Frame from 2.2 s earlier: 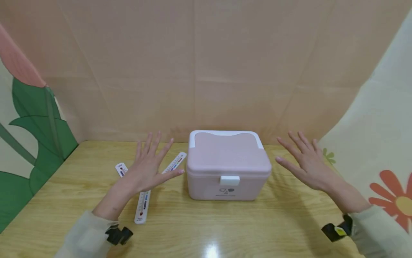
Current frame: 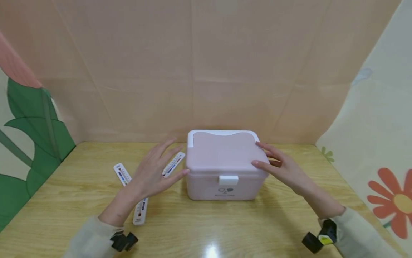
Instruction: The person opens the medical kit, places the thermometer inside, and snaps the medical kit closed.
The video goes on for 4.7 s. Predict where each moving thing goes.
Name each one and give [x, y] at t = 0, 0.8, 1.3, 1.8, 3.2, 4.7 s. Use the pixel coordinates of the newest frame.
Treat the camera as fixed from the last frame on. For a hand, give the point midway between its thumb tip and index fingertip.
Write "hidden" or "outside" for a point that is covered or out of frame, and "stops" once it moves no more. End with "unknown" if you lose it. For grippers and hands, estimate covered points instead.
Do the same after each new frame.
left hand: [193, 158] [209, 166] [224, 175] [230, 181] [232, 176] [234, 182]

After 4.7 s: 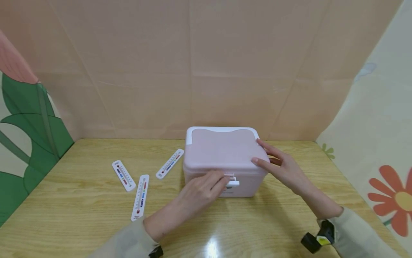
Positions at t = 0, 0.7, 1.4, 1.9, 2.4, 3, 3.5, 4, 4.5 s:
left hand: [233, 180] [232, 191] [227, 191] [228, 191] [232, 190] [213, 172] [204, 168] [200, 162] [198, 161]

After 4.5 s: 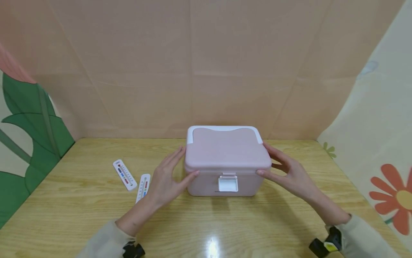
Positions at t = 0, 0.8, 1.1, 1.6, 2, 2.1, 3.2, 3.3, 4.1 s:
left hand: [199, 160] [200, 161] [200, 160] [199, 158] [199, 155] [199, 155] [192, 138] [189, 137] [187, 130]
right hand: [269, 158] [269, 158] [269, 156] [269, 155] [271, 153] [271, 152] [278, 139] [278, 138] [280, 130]

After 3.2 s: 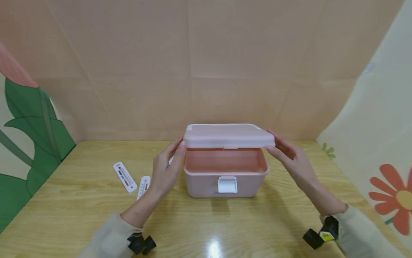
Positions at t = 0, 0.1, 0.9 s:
left hand: [191, 139] [188, 139] [187, 132]
right hand: [276, 140] [276, 139] [279, 131]

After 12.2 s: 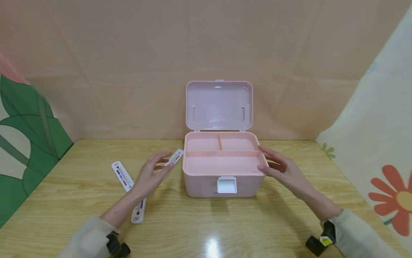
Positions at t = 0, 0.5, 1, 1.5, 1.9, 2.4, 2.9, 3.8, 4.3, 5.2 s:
white flat thermometer: [170, 163] [170, 163] [170, 163] [170, 163] [170, 163] [170, 163] [171, 162] [169, 161] [166, 155] [163, 150]
left hand: [180, 159] [175, 164] [173, 165] [174, 164] [175, 163] [175, 164] [176, 166] [173, 164] [169, 159] [166, 154]

